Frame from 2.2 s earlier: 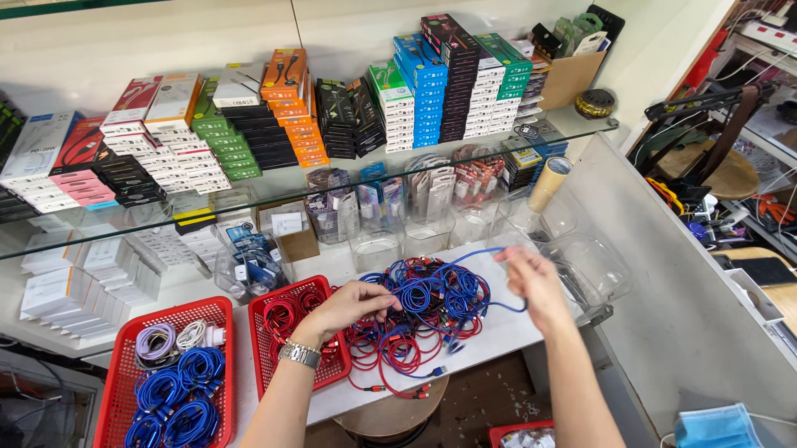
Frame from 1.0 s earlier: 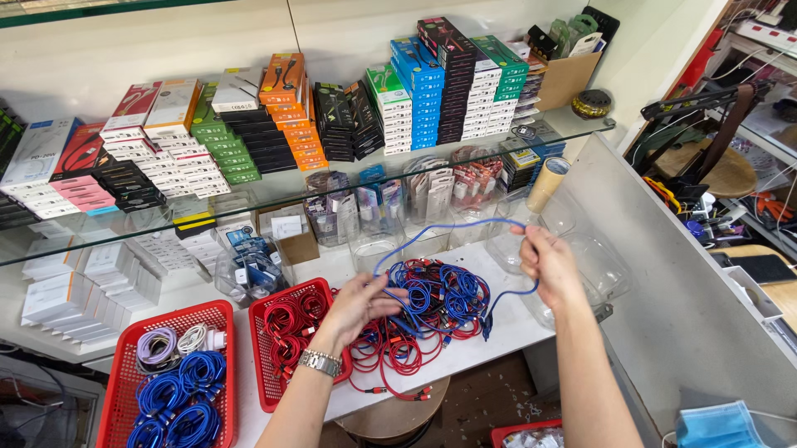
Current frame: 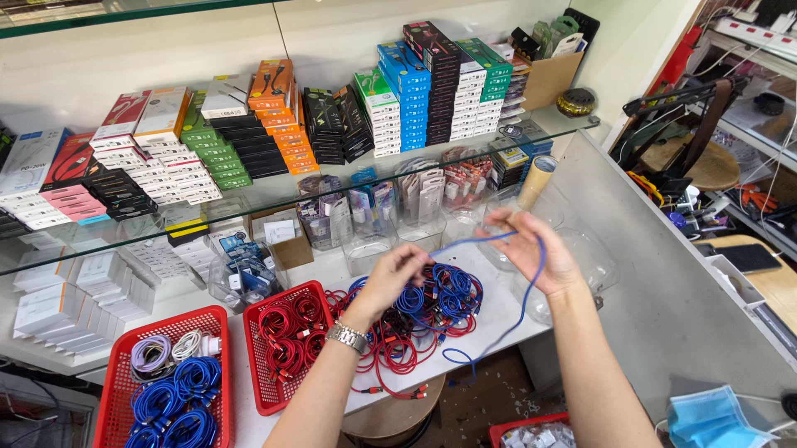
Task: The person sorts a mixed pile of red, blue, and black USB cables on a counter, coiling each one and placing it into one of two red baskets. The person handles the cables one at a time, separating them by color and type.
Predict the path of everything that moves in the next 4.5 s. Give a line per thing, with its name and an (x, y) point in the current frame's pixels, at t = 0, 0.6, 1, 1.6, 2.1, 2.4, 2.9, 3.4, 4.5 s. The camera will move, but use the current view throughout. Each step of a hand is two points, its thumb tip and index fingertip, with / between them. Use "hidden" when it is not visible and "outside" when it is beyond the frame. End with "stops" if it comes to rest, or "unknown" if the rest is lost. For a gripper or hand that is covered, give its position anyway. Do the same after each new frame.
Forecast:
blue braided USB cable: (511, 235) (415, 263) (394, 240) (410, 265) (367, 240) (410, 268) (366, 246) (387, 249) (385, 289)
left hand: (430, 257)/(434, 263) (404, 267)/(412, 280) (383, 248)/(402, 255) (396, 258)/(419, 279) (377, 248)/(385, 250) (404, 268)/(409, 292) (401, 269)/(380, 263) (397, 247)/(393, 262) (378, 283)/(372, 301)
right hand: (518, 210)/(517, 228) (436, 271)/(431, 269) (424, 267)/(421, 276) (447, 230)/(440, 236) (433, 304)/(423, 314) (456, 230)/(447, 235) (443, 282)/(441, 301) (430, 307)/(433, 276) (430, 297)/(410, 300)

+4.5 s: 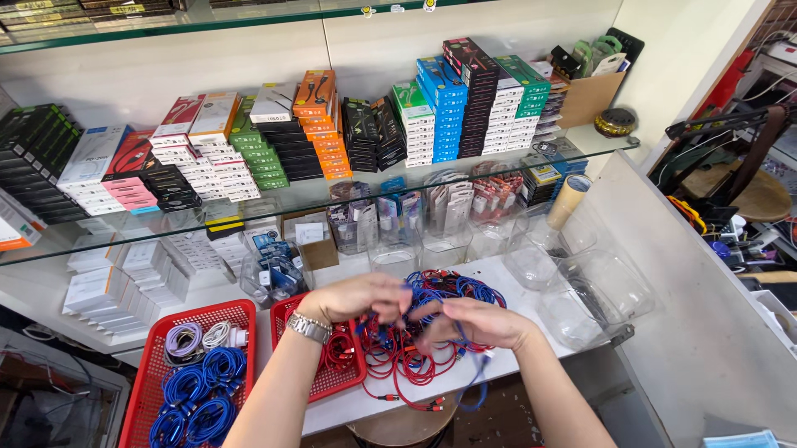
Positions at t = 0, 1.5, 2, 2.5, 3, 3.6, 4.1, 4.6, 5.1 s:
blue braided USB cable: (408, 299) (379, 267) (384, 267) (398, 290) (403, 296) (343, 293) (245, 383) (244, 387) (218, 415)
left hand: (402, 292)/(395, 310) (403, 272)/(393, 278) (376, 252)/(389, 258) (395, 284)/(405, 293) (401, 296)/(405, 285) (328, 292)/(324, 285) (222, 397)/(214, 386) (217, 382)/(212, 381) (332, 320)/(332, 316)
right hand: (453, 310)/(432, 312) (411, 311)/(402, 298) (404, 316)/(396, 309) (407, 294)/(407, 274) (405, 302)/(402, 290) (346, 300)/(345, 295) (249, 376)/(249, 369) (246, 380)/(246, 370) (388, 314)/(386, 311)

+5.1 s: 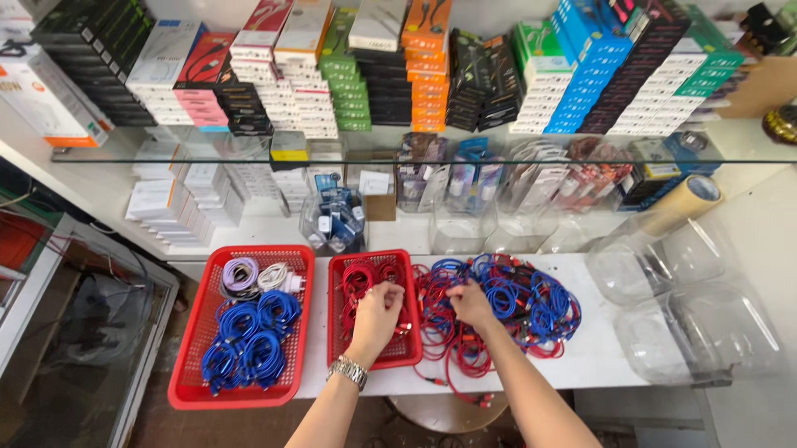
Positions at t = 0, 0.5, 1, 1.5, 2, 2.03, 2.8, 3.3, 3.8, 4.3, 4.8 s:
red braided USB cable: (446, 299) (508, 241) (562, 239) (495, 242) (522, 277) (529, 276) (568, 279) (548, 259) (505, 275) (550, 245) (525, 269)
left hand: (399, 296)/(399, 292) (478, 291)/(472, 250) (514, 283)/(519, 283) (432, 224)/(437, 216) (499, 287)/(506, 288) (502, 299)/(510, 301) (494, 303)/(487, 273) (536, 276)/(531, 272) (495, 289)/(497, 281) (467, 267)/(462, 261) (507, 273)/(498, 266)
right hand: (448, 294)/(446, 290) (517, 219)/(507, 202) (618, 244)/(614, 223) (584, 321)/(589, 340) (548, 293)/(533, 292) (545, 290)/(532, 290) (601, 291)/(574, 297) (608, 296)/(591, 286) (557, 310)/(554, 322) (664, 258)/(629, 263) (586, 324)/(578, 280)

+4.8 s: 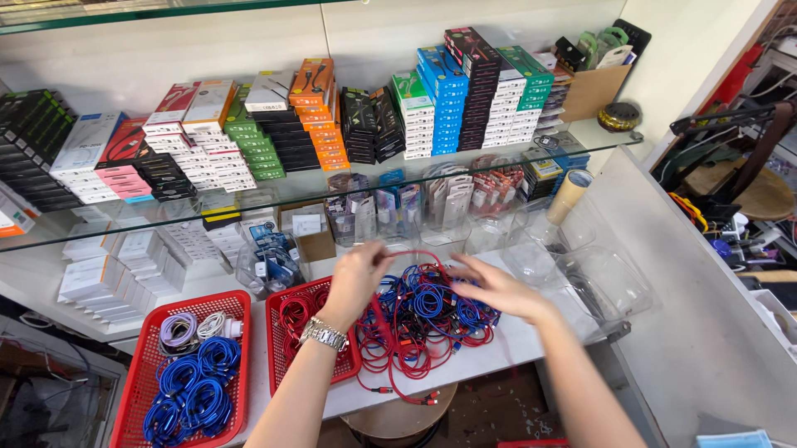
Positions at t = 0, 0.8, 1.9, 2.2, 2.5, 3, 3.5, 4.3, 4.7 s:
red braided USB cable: (405, 254) (370, 258) (410, 255) (415, 257) (372, 234) (397, 229) (398, 283) (402, 271) (380, 272)
left hand: (390, 260)/(383, 257) (371, 216)/(385, 213) (395, 264)/(404, 288) (413, 245)/(426, 255) (390, 233)/(394, 238) (380, 209)/(394, 218) (396, 269)/(392, 295) (388, 251)/(389, 273) (363, 245)/(376, 256)
right hand: (458, 287)/(453, 256) (380, 315)/(374, 334) (453, 236)/(441, 245) (432, 275)/(428, 280) (415, 299)/(403, 306) (417, 295)/(405, 312) (448, 247)/(442, 248) (437, 267)/(426, 265) (402, 296)/(394, 289)

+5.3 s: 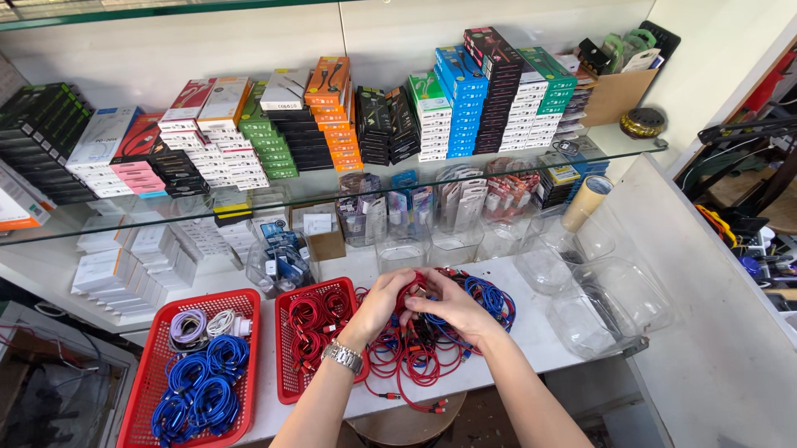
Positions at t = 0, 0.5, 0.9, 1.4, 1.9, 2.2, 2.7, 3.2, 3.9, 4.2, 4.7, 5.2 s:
red braided USB cable: (413, 294) (414, 288) (372, 295) (342, 337) stops
blue braided USB cable: (438, 308) (438, 308) (438, 308) (438, 308) (438, 308) (442, 301) (459, 207) (500, 204) (455, 261) (445, 273) (477, 269) (433, 277)
left hand: (412, 271)/(418, 289) (412, 299)/(417, 284) (364, 305)/(374, 282) (332, 334)/(324, 327) (337, 317)/(335, 311) (383, 295)/(383, 291) (454, 266)/(437, 228) (414, 268)/(416, 268) (442, 281)/(444, 272) (422, 256)/(424, 253) (399, 270)/(401, 264) (440, 306)/(434, 303)
right hand: (413, 300)/(410, 275) (413, 293)/(412, 288) (372, 294)/(375, 289) (346, 328)/(345, 318) (381, 301)/(384, 293) (436, 319)/(440, 306) (465, 188)/(459, 197) (514, 178)/(516, 179) (463, 244)/(462, 241) (476, 269)/(454, 289) (532, 288)/(524, 301) (436, 266)/(436, 271)

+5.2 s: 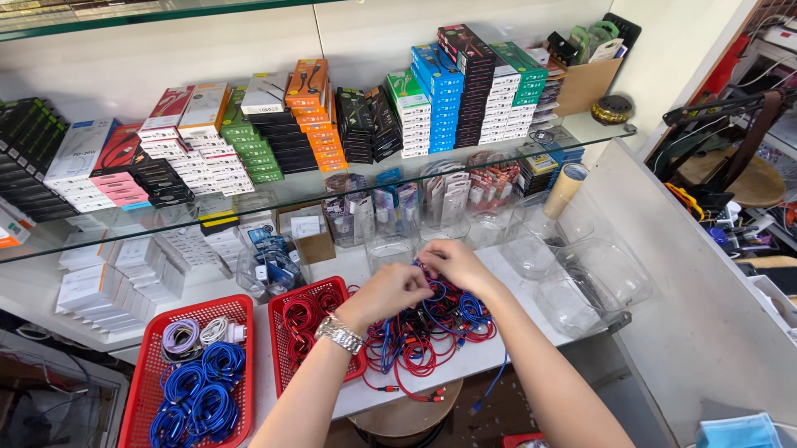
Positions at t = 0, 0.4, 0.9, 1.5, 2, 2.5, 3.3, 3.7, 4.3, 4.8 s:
blue braided USB cable: (420, 268) (416, 253) (413, 258) (411, 262) (416, 261) (424, 264) (395, 221) (344, 214) (412, 238) (411, 260)
left hand: (429, 295)/(423, 293) (399, 251)/(406, 250) (405, 260)/(415, 264) (402, 264)/(404, 266) (413, 279)/(409, 273) (412, 245)/(418, 246) (374, 210)/(394, 216) (365, 216)/(371, 216) (401, 218)/(413, 226) (405, 249)/(413, 273)
right hand: (423, 258)/(423, 263) (444, 262)/(426, 270) (423, 266)/(431, 270) (429, 293)/(432, 304) (431, 252)/(426, 253) (413, 312)/(400, 303) (434, 250)/(436, 264) (425, 298)/(413, 310) (419, 288)/(410, 299) (478, 221)/(472, 227)

